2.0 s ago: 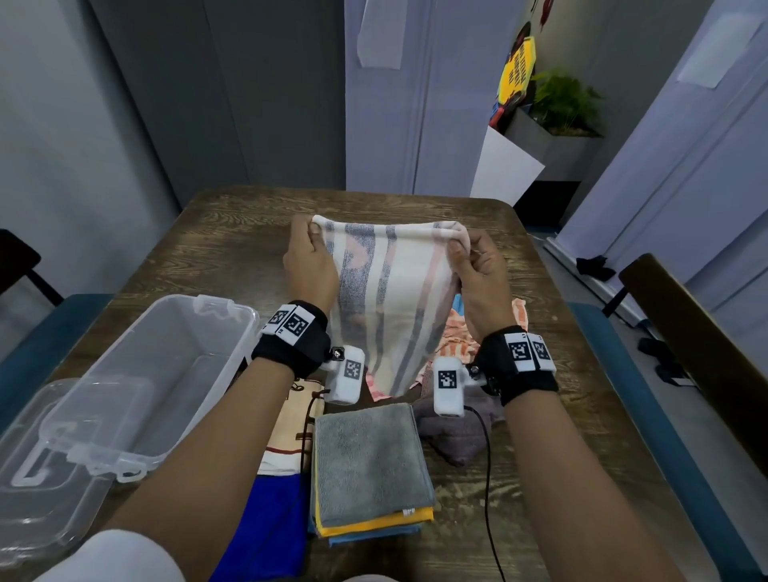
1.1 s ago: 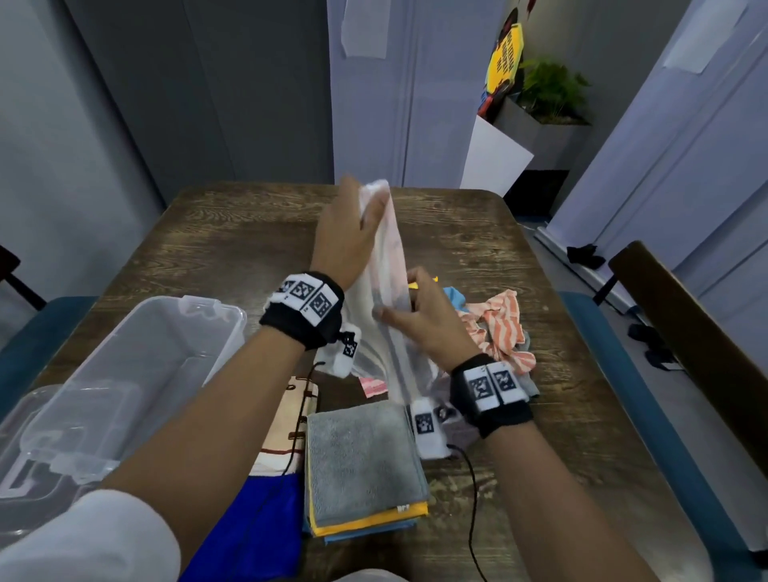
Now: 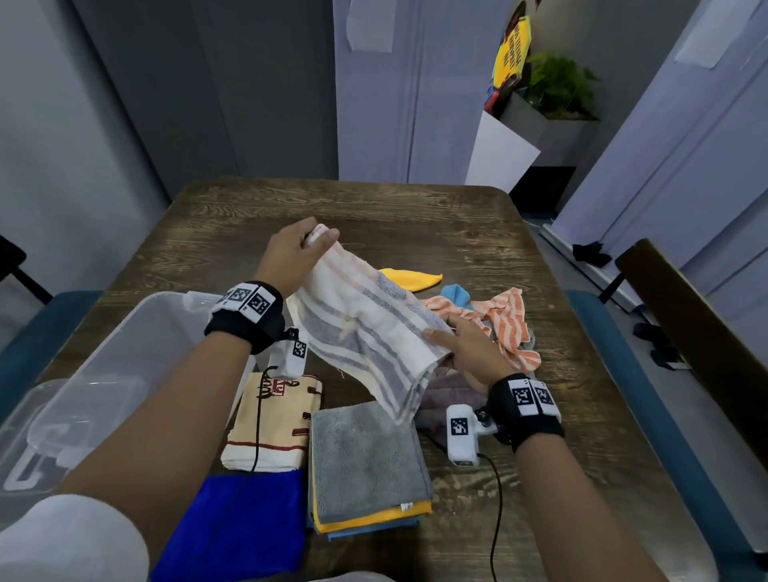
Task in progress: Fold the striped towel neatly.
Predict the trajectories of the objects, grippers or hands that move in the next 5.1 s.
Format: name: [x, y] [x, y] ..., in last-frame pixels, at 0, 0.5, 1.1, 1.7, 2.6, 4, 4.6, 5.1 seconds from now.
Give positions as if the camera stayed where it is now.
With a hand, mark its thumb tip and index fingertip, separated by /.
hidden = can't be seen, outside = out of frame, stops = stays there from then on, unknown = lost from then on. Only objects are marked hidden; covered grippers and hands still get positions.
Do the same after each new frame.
white towel with grey and pink stripes: [366, 322] [378, 368] [404, 316] [380, 348] [373, 343] [329, 401] [289, 395] [273, 416]
left hand: [335, 231]/[310, 252] [402, 305]/[379, 320] [408, 343]/[406, 311] [367, 297]/[385, 296] [351, 273]/[350, 289] [300, 362]/[297, 363] [248, 397]/[251, 411] [226, 420]/[228, 433]
right hand: [424, 333]/[421, 329] [404, 328]/[396, 326] [442, 291]/[401, 308] [401, 331]/[405, 311] [379, 327]/[378, 314] [352, 363]/[360, 350] [288, 344]/[299, 339] [282, 390]/[292, 381]

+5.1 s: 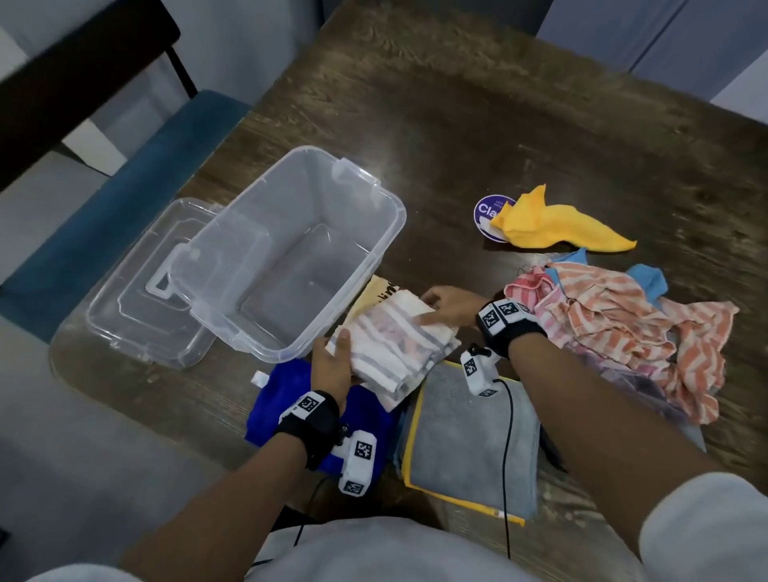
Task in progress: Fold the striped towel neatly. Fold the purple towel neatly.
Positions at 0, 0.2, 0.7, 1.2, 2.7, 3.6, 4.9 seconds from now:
purple towel: [630, 382] [630, 382] [630, 382] [630, 382] [617, 433] [755, 468] outside
left hand: [347, 329]/[342, 337] [358, 338]/[343, 346] [353, 354]/[334, 355] [405, 370]/[366, 317] [525, 430]/[508, 371] [662, 359]/[606, 316] [743, 352]/outside
right hand: [409, 318]/[419, 308] [412, 303]/[408, 292] [414, 312]/[421, 296] [398, 340]/[379, 301] [601, 408]/[607, 384] outside outside

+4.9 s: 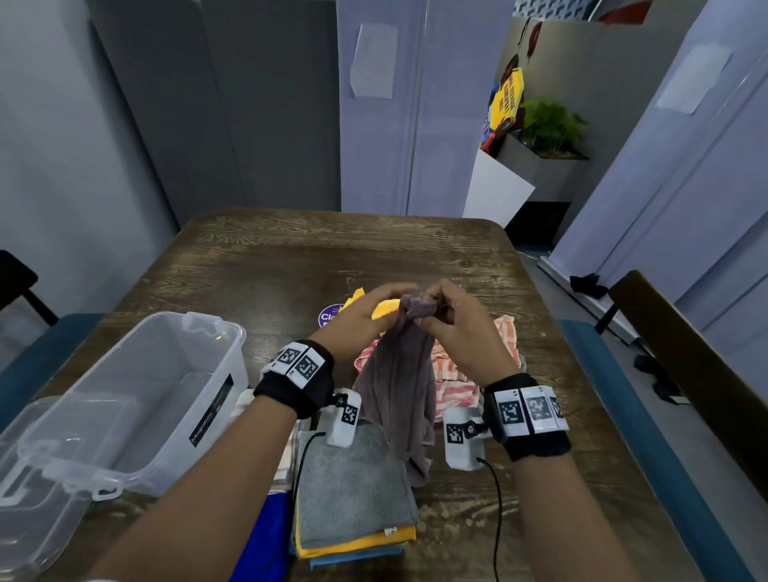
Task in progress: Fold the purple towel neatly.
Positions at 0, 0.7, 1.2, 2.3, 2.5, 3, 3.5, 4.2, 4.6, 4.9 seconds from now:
purple towel: [401, 384] [411, 344] [403, 364] [387, 379] [386, 389] [407, 419] [398, 408] [390, 425] [390, 417] [393, 414]
left hand: [398, 311]/[411, 290] [349, 263]/[367, 250] [266, 236]/[285, 211] [365, 301]/[368, 311] [384, 341]/[394, 325] [379, 373]/[388, 373] [380, 379]/[376, 383] [396, 363]/[398, 357] [384, 362]/[384, 357] [380, 353]/[383, 352]
right hand: [417, 320]/[424, 313] [447, 301]/[477, 312] [450, 333]/[453, 332] [420, 325]/[428, 319] [407, 334]/[407, 327] [412, 371]/[418, 363] [423, 341]/[411, 343] [394, 388]/[382, 382] [405, 374]/[382, 357] [407, 377]/[382, 356]

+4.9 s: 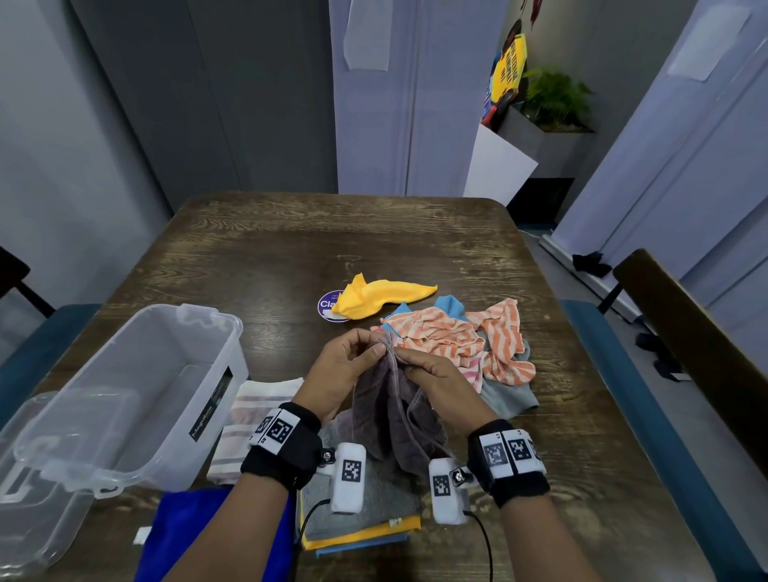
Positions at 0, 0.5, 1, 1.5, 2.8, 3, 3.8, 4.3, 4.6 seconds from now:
purple towel: [396, 414] [395, 399] [322, 286] [357, 293] [362, 285] [360, 299] [378, 337] [374, 332] [349, 303]
left hand: [381, 347]/[384, 346] [376, 330]/[375, 323] [313, 192]/[307, 184] [325, 190]/[317, 181] [245, 225]/[237, 222] [234, 234]/[226, 224] [359, 262]/[362, 262] [367, 246]/[357, 252] [314, 194]/[305, 203]
right hand: [409, 370]/[383, 349] [415, 377]/[400, 373] [443, 348]/[429, 345] [379, 331]/[385, 301] [463, 267]/[470, 270] [467, 250]/[476, 228] [422, 266]/[413, 274] [387, 318]/[397, 306] [404, 361]/[393, 361]

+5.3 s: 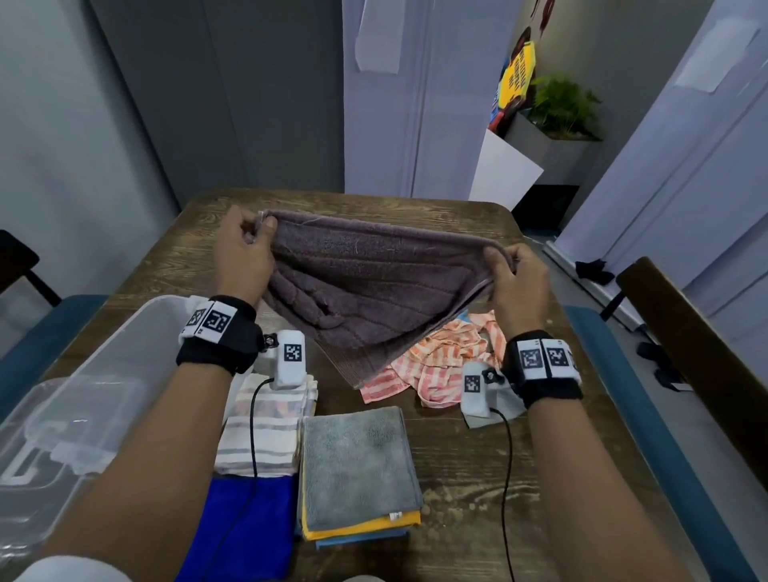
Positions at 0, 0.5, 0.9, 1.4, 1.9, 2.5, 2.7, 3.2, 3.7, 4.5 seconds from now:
purple towel: [372, 288] [377, 278] [370, 348] [361, 399] [357, 419] [355, 438] [354, 443] [352, 444] stops
left hand: [268, 219]/[264, 229] [240, 202]/[241, 213] [238, 219]/[239, 231] [275, 318]/[272, 327] [279, 351]/[287, 364] [271, 445]/[267, 467] [261, 456]/[263, 472] [269, 458]/[256, 473] [279, 479]/[267, 486] [269, 489]/[267, 481]
right hand: [491, 249]/[492, 264] [510, 227]/[495, 236] [510, 245]/[496, 251] [449, 328]/[443, 334] [445, 365]/[435, 366] [453, 455]/[447, 462] [450, 461]/[443, 469] [449, 471]/[446, 476] [446, 498]/[438, 500] [448, 499]/[438, 503]

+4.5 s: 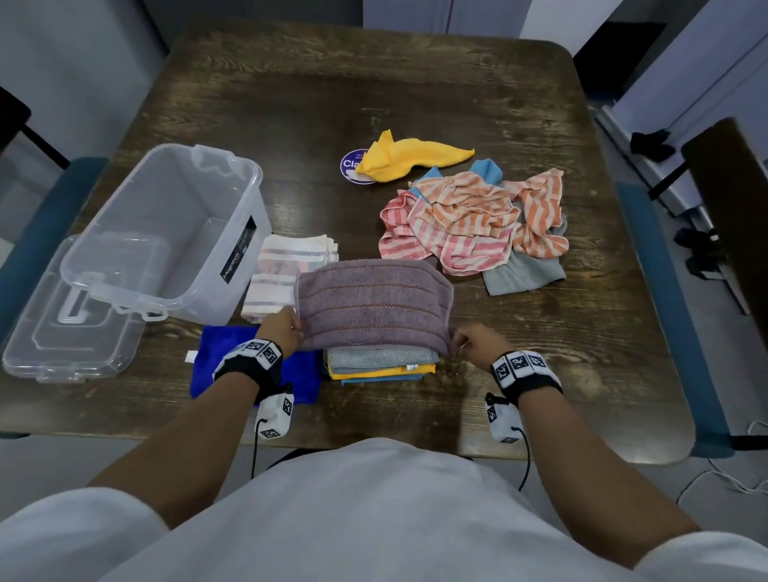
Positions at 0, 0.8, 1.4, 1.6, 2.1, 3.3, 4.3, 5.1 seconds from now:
purple towel: [374, 306] [376, 308] [382, 290] [386, 263] [380, 198] [407, 170] [381, 154] [369, 159]
left hand: [296, 335]/[294, 329] [336, 276]/[334, 270] [323, 276]/[303, 273] [308, 250]/[301, 253] [238, 131]/[252, 137] [404, 75]/[416, 85] [357, 40]/[353, 87] [295, 42]/[296, 63]
right hand: [463, 351]/[453, 354] [436, 279]/[435, 278] [459, 238]/[467, 249] [483, 212]/[475, 217] [528, 139]/[510, 152] [436, 75]/[429, 78] [415, 108]/[417, 117] [388, 124]/[412, 94]

